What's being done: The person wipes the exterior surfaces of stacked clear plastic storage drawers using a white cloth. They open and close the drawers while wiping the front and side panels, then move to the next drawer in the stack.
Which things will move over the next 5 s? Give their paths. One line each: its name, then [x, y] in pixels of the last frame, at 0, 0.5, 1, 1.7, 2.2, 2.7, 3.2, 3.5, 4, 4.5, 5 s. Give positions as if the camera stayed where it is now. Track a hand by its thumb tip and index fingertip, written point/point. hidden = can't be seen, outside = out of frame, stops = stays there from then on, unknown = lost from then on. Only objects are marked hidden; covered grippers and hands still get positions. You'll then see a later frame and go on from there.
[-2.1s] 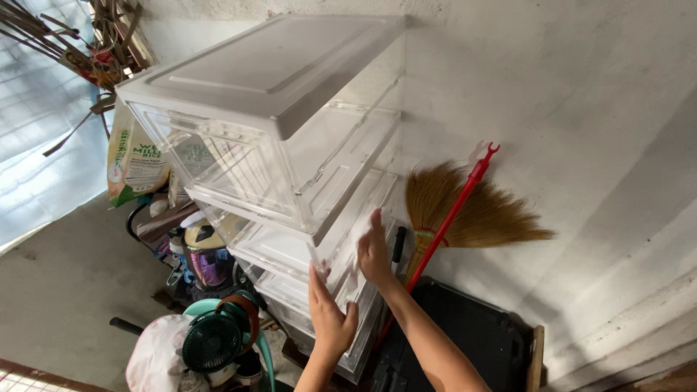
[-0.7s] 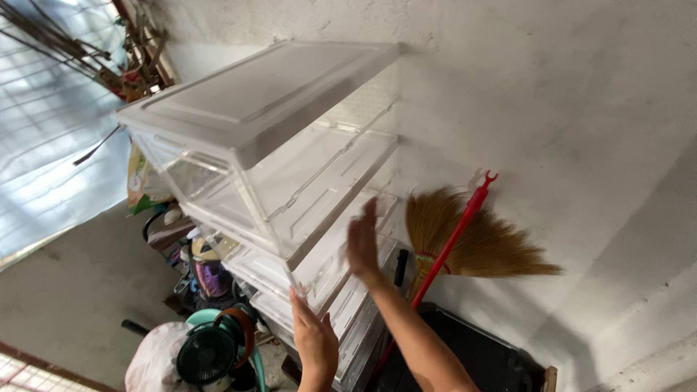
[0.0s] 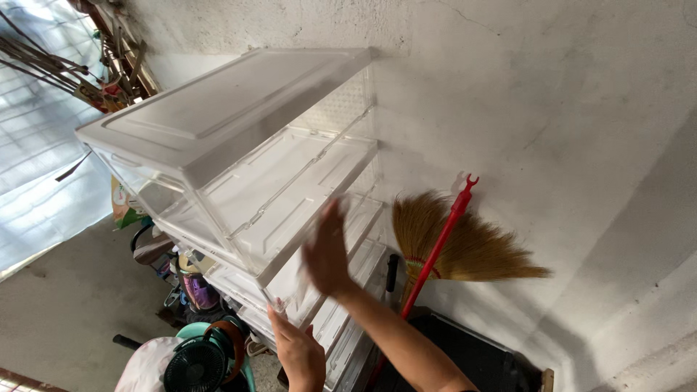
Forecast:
white cloth: [317, 237] [363, 187] [370, 210] [341, 232] [346, 205] [333, 245] [357, 243] [337, 280] [358, 218] [358, 230] [326, 280]
left hand: [306, 325]/[268, 307] [302, 329]/[269, 308] [301, 332]/[271, 306] [304, 328]/[271, 308] [308, 326]/[274, 307] [305, 329]/[277, 308] [306, 327]/[273, 307] [306, 325]/[275, 307] [308, 326]/[276, 310] [306, 327]/[275, 306] [315, 325]/[285, 305]
right hand: [311, 243]/[329, 211] [361, 178]/[375, 151] [370, 215]/[379, 199] [329, 242]/[341, 215] [345, 203]/[358, 179] [325, 245]/[335, 212] [358, 239]/[368, 220] [324, 292]/[341, 259] [356, 212]/[372, 193] [355, 223]/[367, 199] [324, 288]/[328, 259]

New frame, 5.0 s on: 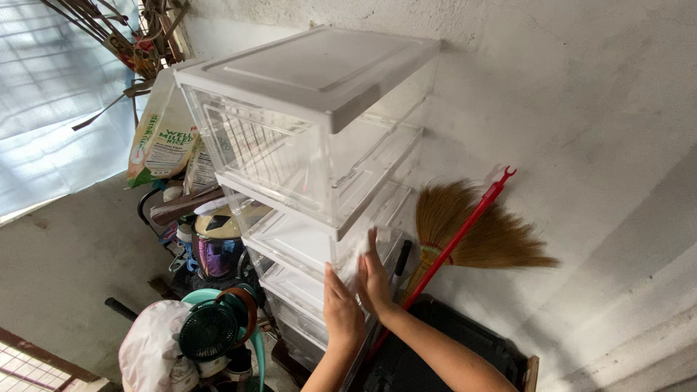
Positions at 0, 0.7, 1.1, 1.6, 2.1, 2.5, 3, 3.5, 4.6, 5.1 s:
white cloth: [366, 246] [282, 314] [211, 229] [248, 233] [241, 229] hidden hidden hidden [244, 262] [278, 254]
left hand: [348, 288]/[324, 267] [282, 331]/[300, 282] [214, 228]/[213, 212] [244, 215]/[264, 213] [234, 213]/[265, 217] [232, 168]/[268, 171] [282, 139]/[307, 141] [297, 136]/[319, 139] [243, 258]/[257, 245] [261, 251]/[273, 234]
right hand: [364, 254]/[369, 228] [291, 318]/[295, 307] [259, 274]/[257, 263] [267, 269]/[266, 258] [270, 270]/[267, 253] [272, 270]/[269, 254] [270, 268]/[266, 255] [272, 271]/[269, 256] [238, 261]/[239, 256] [288, 246]/[288, 229]

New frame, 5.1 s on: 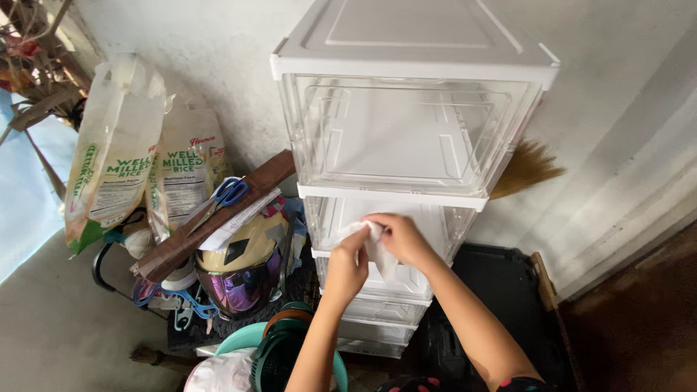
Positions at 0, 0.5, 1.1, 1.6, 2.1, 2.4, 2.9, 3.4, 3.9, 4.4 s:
white cloth: [376, 244] hidden hidden [361, 230] [430, 243] [481, 188] [464, 144] [425, 146] [410, 153] [391, 141]
left hand: [362, 247]/[369, 225] [370, 255]/[364, 241] [371, 254]/[367, 249] [372, 254]/[366, 248] [420, 245]/[417, 228] [454, 206]/[432, 193] [429, 192]/[422, 193] [433, 222]/[422, 227] [438, 199]/[439, 165] [440, 200]/[442, 168]
right hand: [376, 232]/[367, 216] [361, 182]/[362, 172] [350, 149]/[349, 140] [365, 236]/[350, 230] [446, 254]/[437, 237] [486, 181]/[483, 169] [469, 134]/[465, 124] [423, 134]/[411, 126] [407, 149]/[398, 149] [382, 136]/[370, 138]

